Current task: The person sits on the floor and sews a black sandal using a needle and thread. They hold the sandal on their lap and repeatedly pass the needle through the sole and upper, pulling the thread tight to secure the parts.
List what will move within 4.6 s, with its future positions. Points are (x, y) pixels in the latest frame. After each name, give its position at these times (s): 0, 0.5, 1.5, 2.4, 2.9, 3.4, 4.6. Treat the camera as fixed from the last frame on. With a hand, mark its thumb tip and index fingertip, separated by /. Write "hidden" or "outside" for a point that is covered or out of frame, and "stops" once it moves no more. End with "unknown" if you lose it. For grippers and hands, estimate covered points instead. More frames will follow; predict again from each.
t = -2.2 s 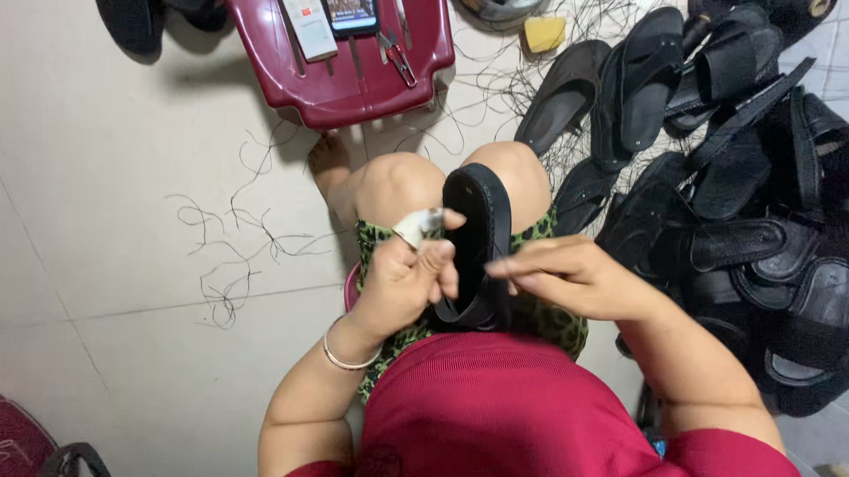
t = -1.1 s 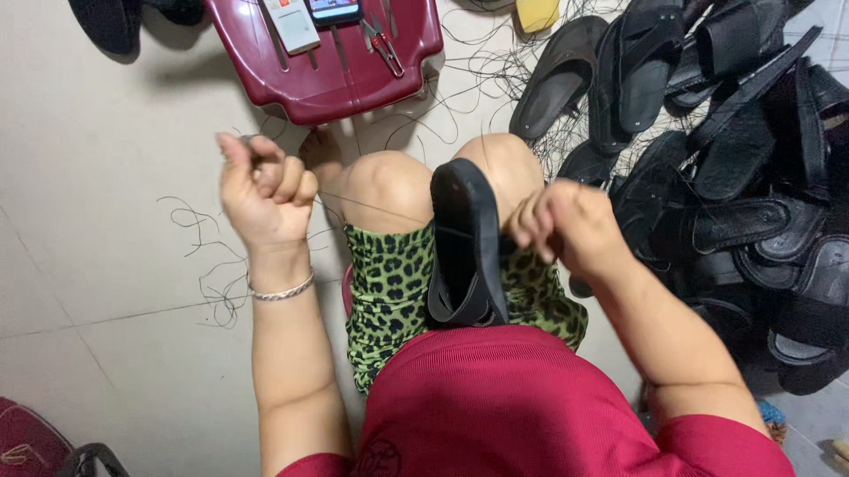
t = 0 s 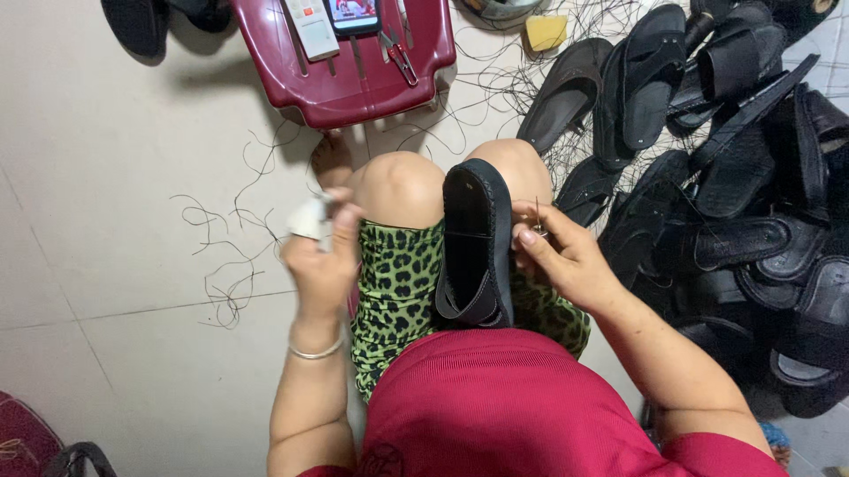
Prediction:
left hand: (352, 212)/(345, 199) (495, 261)/(463, 188) stops

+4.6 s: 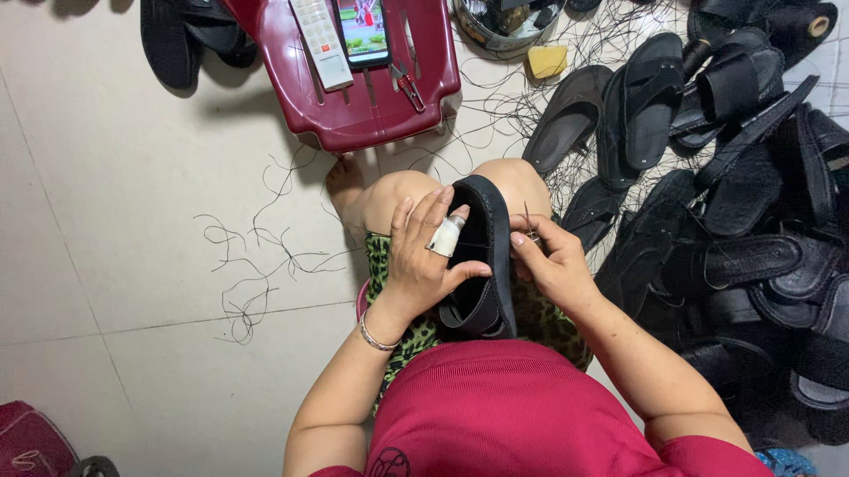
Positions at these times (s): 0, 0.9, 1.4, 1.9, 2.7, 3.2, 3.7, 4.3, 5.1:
sewing awl needle: (529, 228) (529, 228) (529, 227) (528, 227) (529, 226) (562, 226) (509, 243) (504, 238) (486, 238)
left hand: (495, 272)/(467, 207) (494, 272)/(466, 207) (494, 272)/(466, 208) (495, 271)/(467, 207) (495, 272)/(467, 207) (430, 254)/(407, 252) (485, 274)/(444, 196) (501, 269)/(475, 179) (489, 259)/(472, 265)
right hand: (513, 239)/(503, 227) (512, 242)/(504, 231) (513, 240)/(502, 229) (513, 240)/(503, 230) (512, 239)/(503, 228) (545, 228)/(536, 204) (533, 265)/(517, 245) (541, 255)/(519, 242) (508, 248)/(507, 234)

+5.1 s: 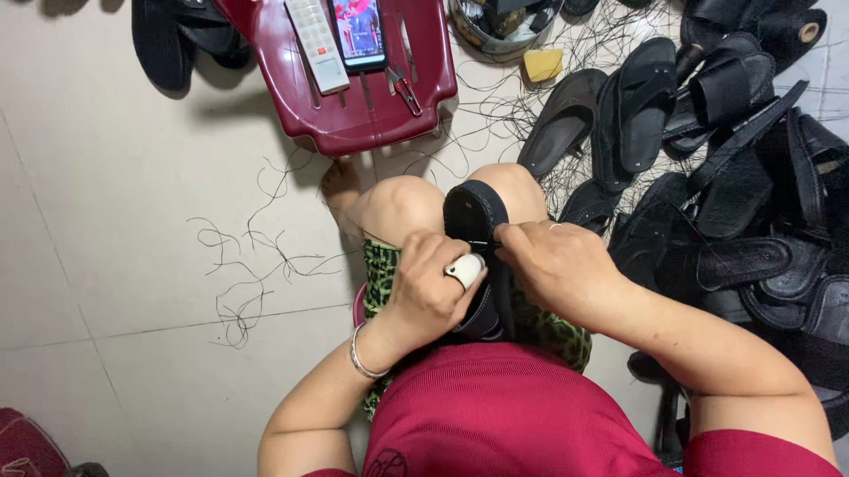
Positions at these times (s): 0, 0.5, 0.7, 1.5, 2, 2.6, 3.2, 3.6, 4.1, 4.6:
sewing awl needle: (484, 244) (483, 245) (483, 246) (548, 248) (548, 236) (546, 236) (546, 235) (546, 236) (545, 234) (537, 262)
black sewing thread: (472, 244) (469, 248) (467, 244) (508, 247) (499, 247) (498, 245) (498, 245) (498, 246) (498, 245) (478, 252)
left hand: (488, 266)/(471, 272) (472, 293)/(474, 288) (459, 245)/(460, 228) (477, 251)/(473, 236) (469, 241)/(461, 234) (468, 244)/(461, 238) (469, 245)/(463, 240) (468, 245)/(464, 242) (469, 244)/(464, 240) (452, 232)/(447, 239)
right hand: (507, 254)/(505, 240) (505, 253)/(505, 242) (505, 251)/(503, 235) (550, 258)/(536, 237) (529, 247)/(526, 258) (531, 251)/(524, 260) (534, 250)/(524, 259) (536, 249)/(525, 259) (534, 249)/(523, 258) (521, 278)/(523, 294)

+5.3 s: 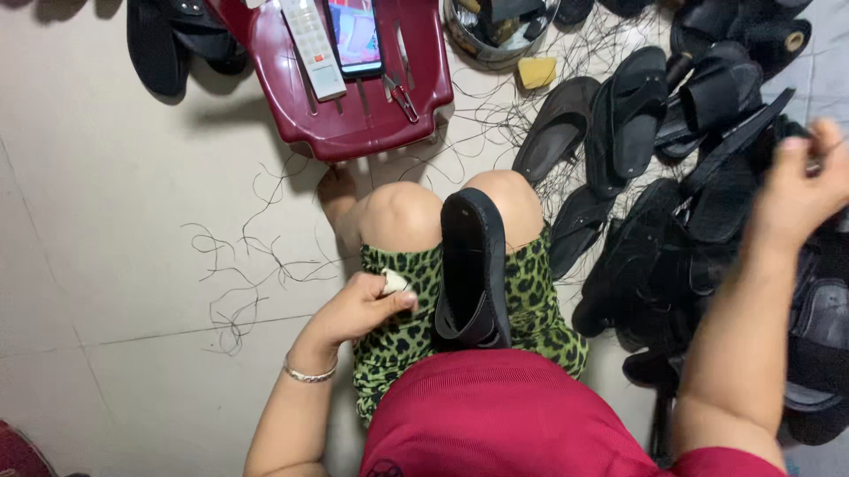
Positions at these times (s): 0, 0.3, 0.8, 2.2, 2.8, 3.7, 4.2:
sewing awl needle: (812, 162) (515, 258) hidden (498, 240) (481, 242) (566, 241) (556, 224)
black sewing thread: (436, 229) (414, 212) hidden hidden hidden (512, 240) (500, 237)
left hand: (414, 297)/(415, 312) (301, 177)/(343, 170) (430, 225)/(436, 208) (492, 271)/(468, 184) (484, 276)/(476, 266) (459, 240)/(461, 220) (467, 243)/(460, 233)
right hand: (793, 144)/(815, 120) (512, 266)/(508, 266) (530, 233)/(526, 260) (528, 256)/(509, 245) (502, 247)/(495, 219) (582, 256)/(564, 191) (530, 238)/(525, 248)

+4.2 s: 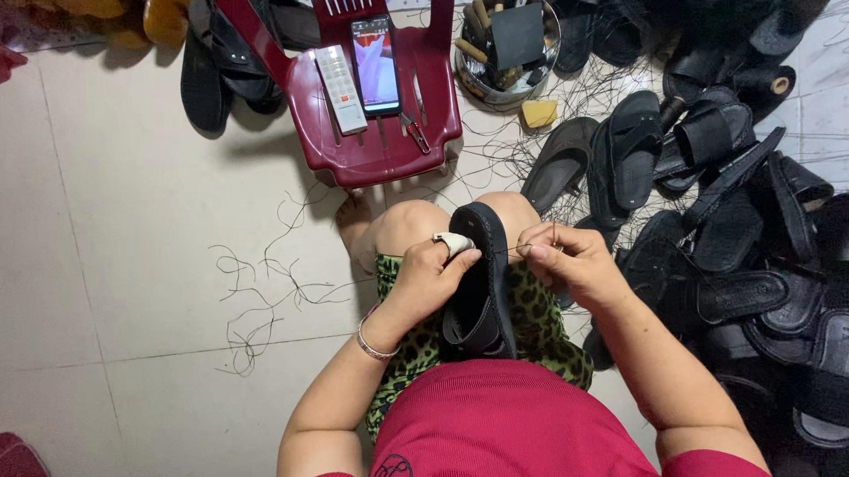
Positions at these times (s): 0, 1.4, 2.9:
sewing awl needle: (554, 236) (545, 237) (536, 271)
black sewing thread: (504, 249) (510, 243) (483, 260)
left hand: (474, 254)/(469, 247) (466, 252)/(462, 250) (463, 237)/(449, 256)
right hand: (532, 248)/(527, 258) (534, 245)/(521, 251) (519, 281)/(519, 302)

